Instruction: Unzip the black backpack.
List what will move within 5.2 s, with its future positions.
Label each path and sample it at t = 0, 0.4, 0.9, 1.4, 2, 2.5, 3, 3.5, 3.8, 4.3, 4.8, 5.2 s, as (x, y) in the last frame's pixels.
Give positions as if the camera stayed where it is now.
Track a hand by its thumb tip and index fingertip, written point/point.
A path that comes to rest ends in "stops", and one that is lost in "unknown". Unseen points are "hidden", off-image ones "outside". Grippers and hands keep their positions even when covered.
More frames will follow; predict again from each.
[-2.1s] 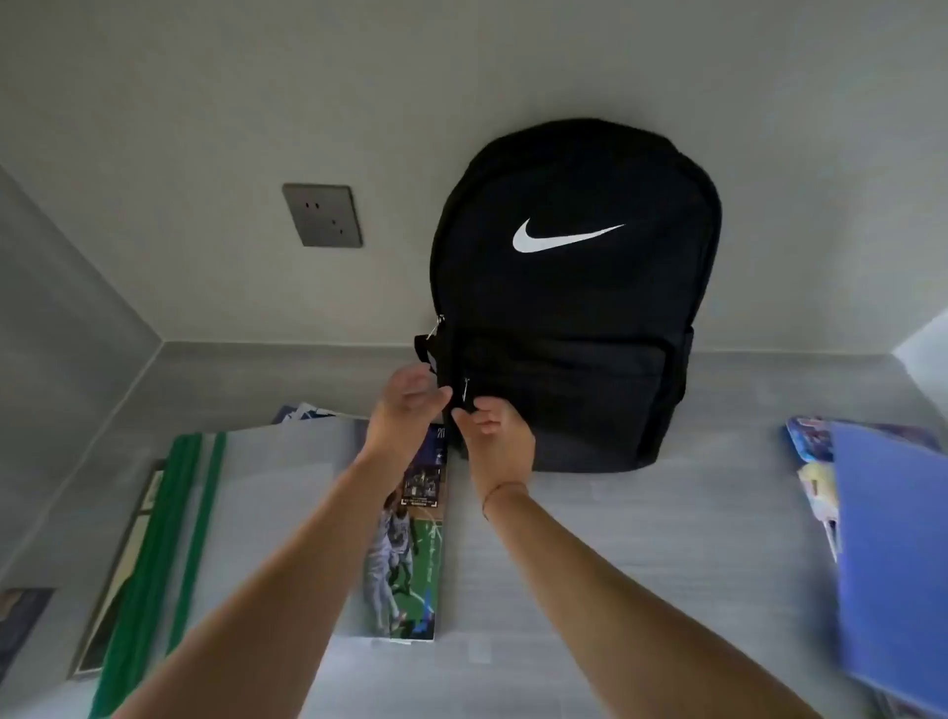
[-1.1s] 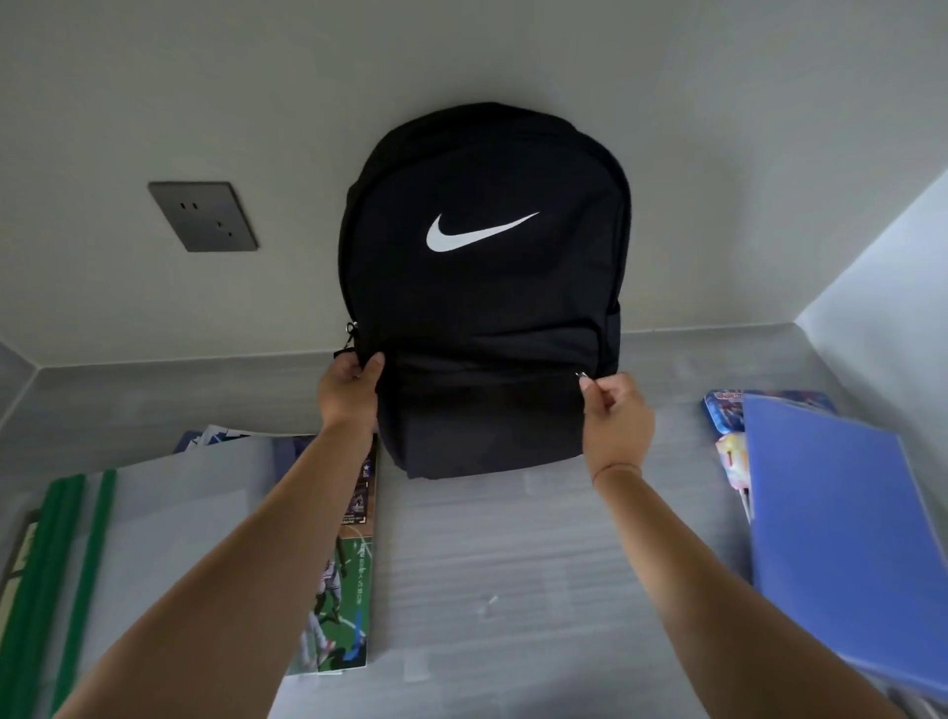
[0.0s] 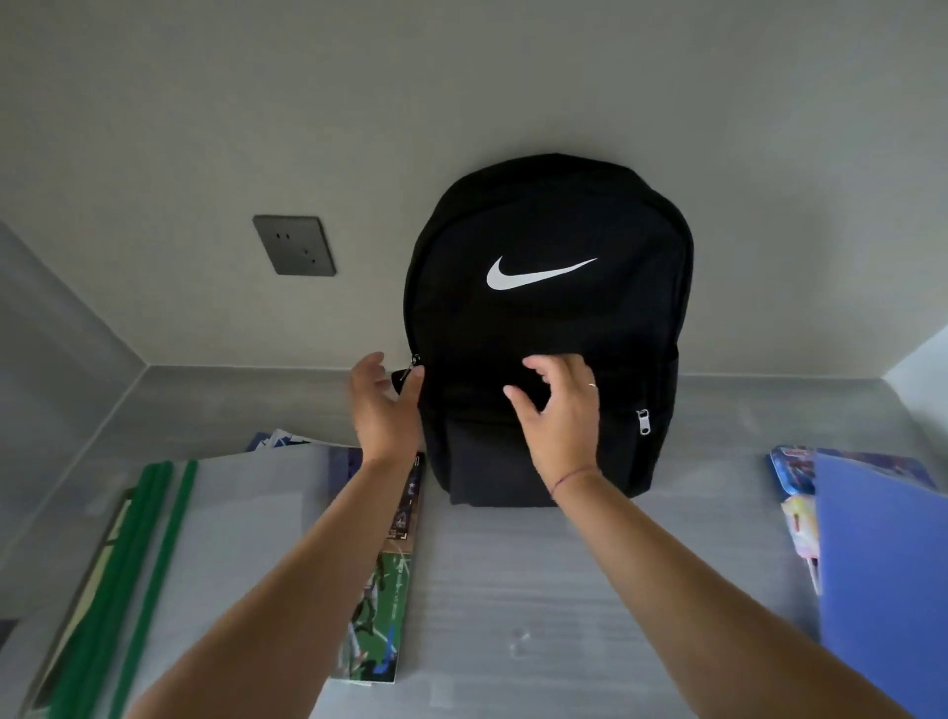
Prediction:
black Nike backpack: (548, 329) (545, 328) (544, 326) (539, 338) (531, 352) (556, 356) (561, 362) (550, 360) (562, 355) (546, 353) (525, 359) (549, 474)
left hand: (418, 367)/(383, 357) (395, 366)/(404, 358) (427, 372)/(417, 340) (441, 338)/(434, 324) (425, 257)/(424, 255) (607, 185)/(599, 178) (693, 255)/(702, 217) (679, 236)/(669, 227) (535, 217)/(522, 186) (501, 208)/(496, 203) (463, 214)/(450, 216) (412, 411)/(412, 417)
right hand: (509, 388)/(525, 365) (414, 379)/(406, 348) (405, 350)/(413, 355) (477, 234)/(477, 240) (663, 177)/(666, 183) (722, 220)/(722, 231) (710, 311)/(701, 320) (696, 383)/(682, 402) (668, 345)/(706, 333) (587, 451)/(640, 450) (651, 398)/(673, 422) (645, 369)/(645, 372)

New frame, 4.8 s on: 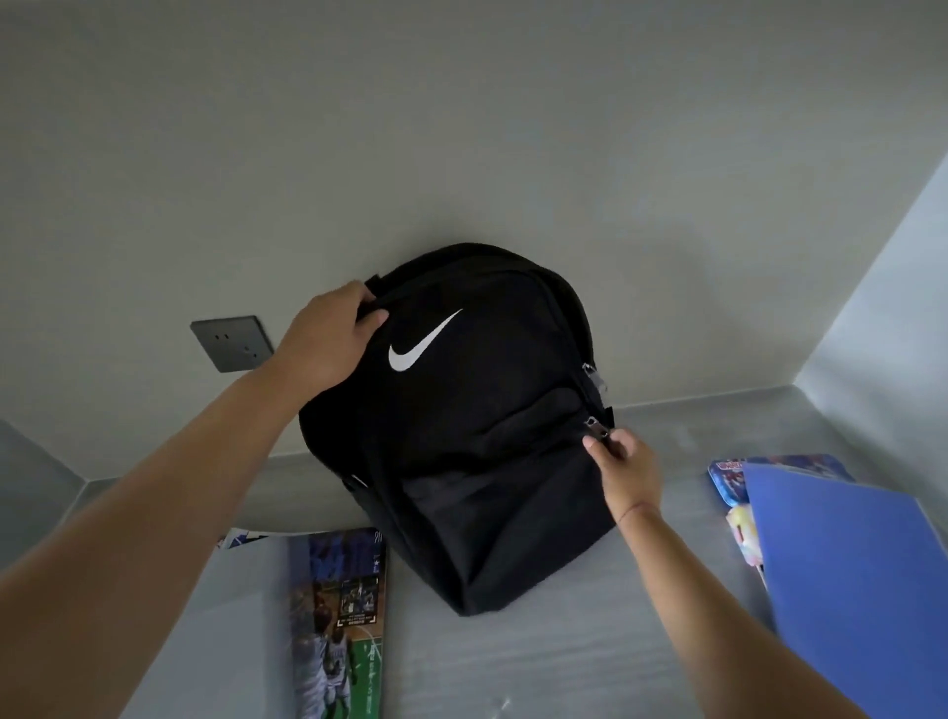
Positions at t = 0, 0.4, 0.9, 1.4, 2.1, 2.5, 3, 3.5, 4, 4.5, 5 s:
black Nike backpack: (462, 422) (502, 530) (488, 563) (494, 549) (500, 562) (513, 553) (509, 559) (516, 570) (520, 553) stops
left hand: (383, 305)/(373, 307) (363, 489)/(365, 495) (371, 541)/(351, 538) (375, 523)/(367, 531) (394, 529)/(330, 534) (405, 602)/(396, 600) (505, 698)/(493, 633) (464, 571)/(459, 580) (430, 439)/(430, 463) (418, 450)/(409, 480) (414, 460)/(390, 458)
right hand: (585, 439)/(606, 459) (575, 413)/(576, 416) (582, 590)/(651, 542) (619, 589)/(642, 597) (568, 583)/(610, 574) (609, 565)/(623, 540) (562, 685)/(549, 621) (583, 525)/(586, 523) (596, 443)/(597, 456) (582, 449)/(603, 477) (579, 457)/(616, 447)

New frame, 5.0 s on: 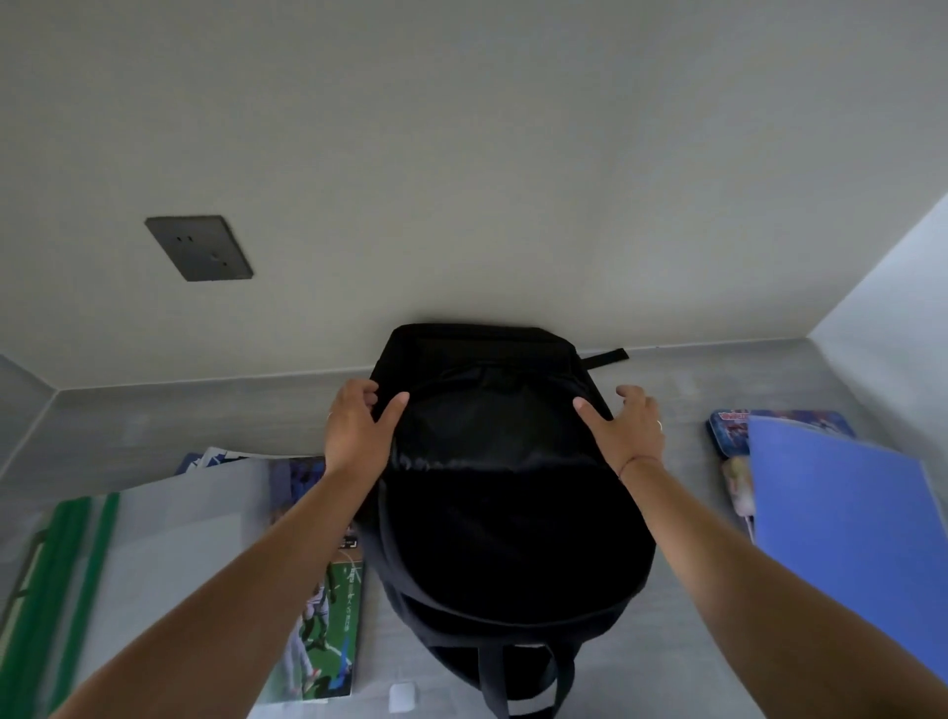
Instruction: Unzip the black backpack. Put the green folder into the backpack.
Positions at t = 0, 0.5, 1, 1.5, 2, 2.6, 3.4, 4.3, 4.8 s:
black Nike backpack: (504, 489) (489, 483) (489, 483) (489, 483) (489, 483) (489, 483) (489, 483) (479, 472) (492, 486)
translucent folders with green spines: (141, 586) (141, 586) (167, 610) (165, 606) (151, 593) (223, 424) (576, 660) (586, 682) (538, 682)
left hand: (401, 391)/(375, 387) (229, 520)/(210, 524) (71, 650)/outside (90, 658)/(46, 658) (45, 665)/(22, 643) (117, 543)/(90, 506) (489, 649)/(453, 668) (453, 481)/(455, 460) (477, 445)/(459, 449)
right hand: (578, 399)/(618, 390) (314, 530)/(327, 491) (250, 619)/(283, 557) (221, 615)/(251, 559) (223, 607)/(255, 548) (301, 430)/(297, 425) (646, 669)/(626, 635) (645, 693)/(634, 675) (596, 669)/(592, 678)

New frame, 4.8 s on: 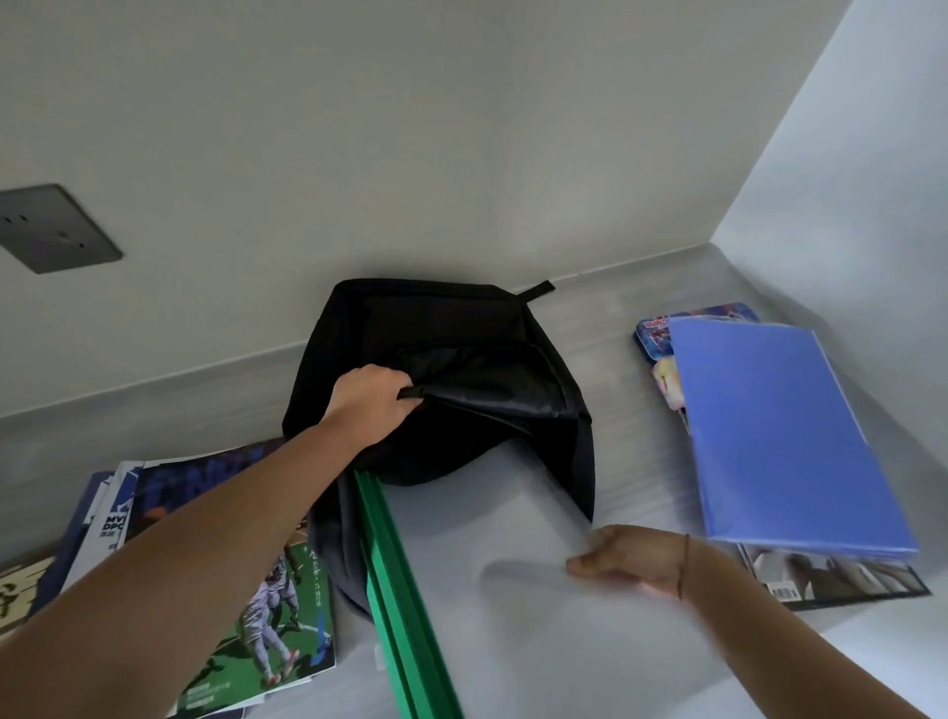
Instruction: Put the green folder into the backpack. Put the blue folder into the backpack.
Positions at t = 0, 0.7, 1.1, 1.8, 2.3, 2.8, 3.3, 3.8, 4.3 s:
translucent folders with green spines: (518, 600) (497, 517) (492, 520) (467, 469) (421, 479) stops
blue plastic folder: (785, 433) (785, 433) (785, 433) (785, 433) (785, 433) (773, 434) (791, 424) (603, 440) (555, 569)
left hand: (419, 394)/(401, 402) (430, 407)/(420, 409) (432, 411)/(424, 411) (424, 415)/(417, 413) (601, 407)/(575, 372) (737, 435)/(707, 424) (730, 427)/(699, 403) (542, 445)/(514, 420) (395, 462)/(391, 398)
right hand: (568, 571)/(566, 579) (562, 470)/(560, 478) (546, 562)/(547, 544) (505, 494)/(501, 475) (694, 408)/(708, 389) (832, 434)/(870, 435) (855, 441)/(856, 441) (674, 433)/(665, 432) (626, 530)/(613, 529)

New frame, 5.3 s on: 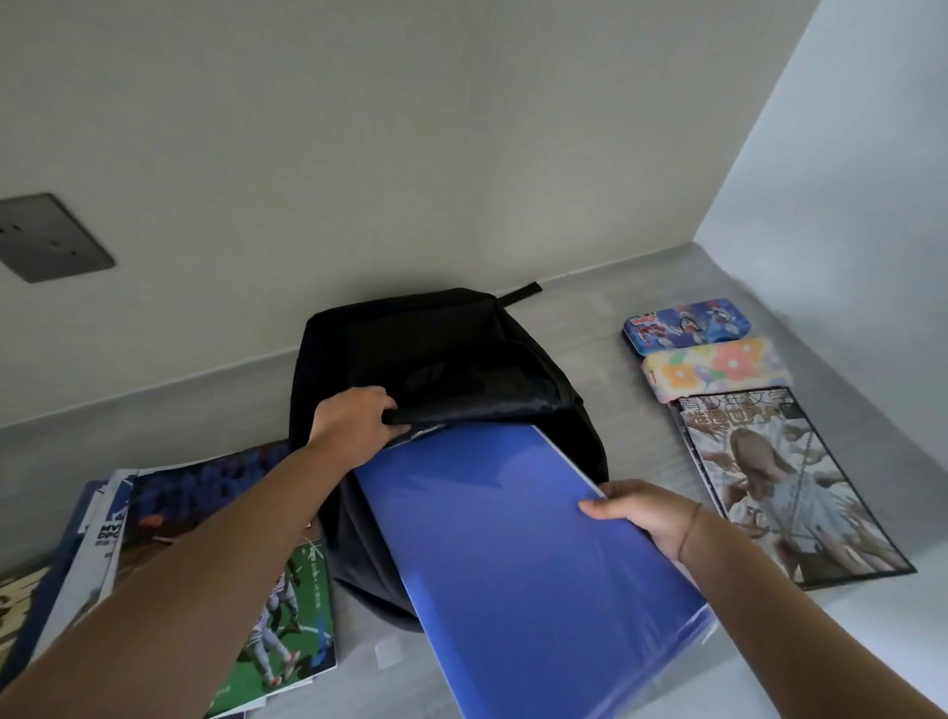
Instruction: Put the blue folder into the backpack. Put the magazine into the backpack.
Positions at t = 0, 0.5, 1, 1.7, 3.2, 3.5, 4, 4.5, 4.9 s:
black Nike backpack: (441, 415) (450, 407) (453, 408) (454, 411) (465, 443) (444, 437) stops
blue plastic folder: (521, 563) (536, 557) (546, 561) (509, 534) (451, 502) stops
stack of NBA magazines: (185, 563) (185, 563) (185, 563) (185, 563) (185, 563) (185, 563) (206, 587) (153, 594) (116, 578)
left hand: (410, 418)/(399, 413) (412, 420)/(401, 418) (407, 429)/(398, 420) (433, 433)/(423, 418) (417, 410)/(409, 399) (247, 473)/(239, 459) (91, 599)/(51, 613) (108, 601)/(76, 614) (51, 652)/(16, 616)
right hand: (581, 510)/(568, 516) (592, 516)/(595, 520) (607, 530)/(610, 534) (594, 508)/(601, 516) (512, 443)/(515, 421) (286, 543)/(274, 514) (266, 601)/(293, 535) (206, 617)/(217, 553) (184, 548)/(199, 522)

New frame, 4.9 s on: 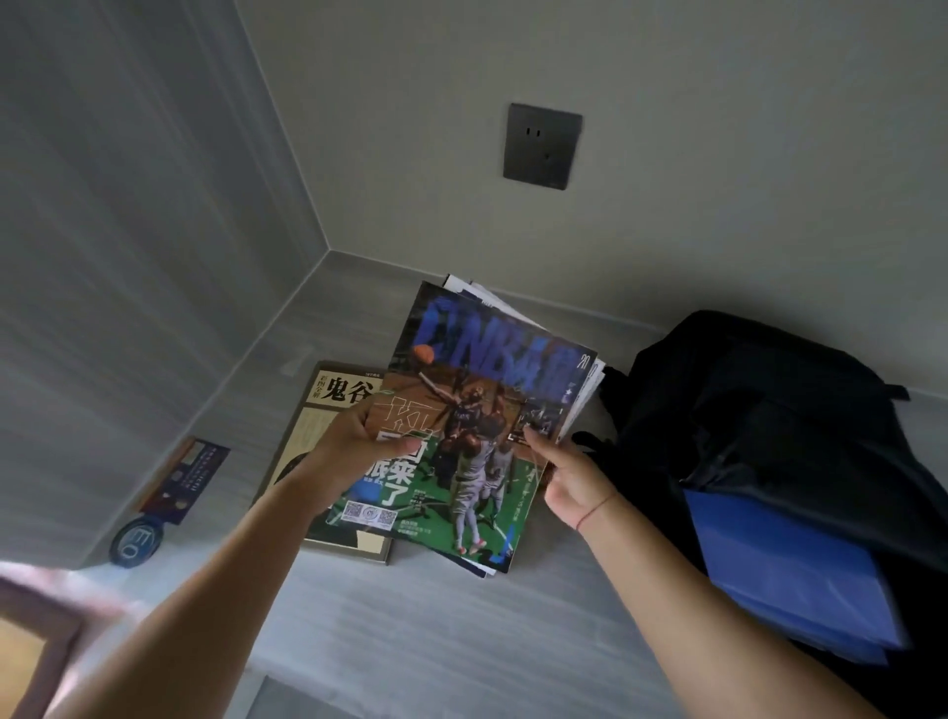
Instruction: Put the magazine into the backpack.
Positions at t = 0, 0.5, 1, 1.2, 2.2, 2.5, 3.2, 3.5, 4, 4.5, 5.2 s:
black Nike backpack: (785, 497) (785, 497) (785, 497) (785, 497) (785, 497) (788, 500) (814, 514) (804, 521) (801, 520) (783, 489) (783, 489)
stack of NBA magazines: (462, 427) (505, 407) (501, 416) (495, 409) outside outside (778, 549) (769, 518) (774, 509) (778, 531) (778, 531)
left hand: (419, 452)/(415, 414) (463, 438)/(452, 396) (472, 454)/(457, 428) (464, 423)/(450, 419) (728, 521)/(752, 458) (787, 461)/(771, 453) (810, 421)/(757, 437) (809, 425)/(760, 435) (806, 440)/(783, 445) outside outside
right hand: (515, 438)/(518, 422) (570, 403)/(570, 366) (550, 465)/(550, 446) (549, 445)/(563, 456) outside outside (857, 537)/(835, 523) (837, 551)/(865, 535) (868, 561)/(882, 543) outside outside

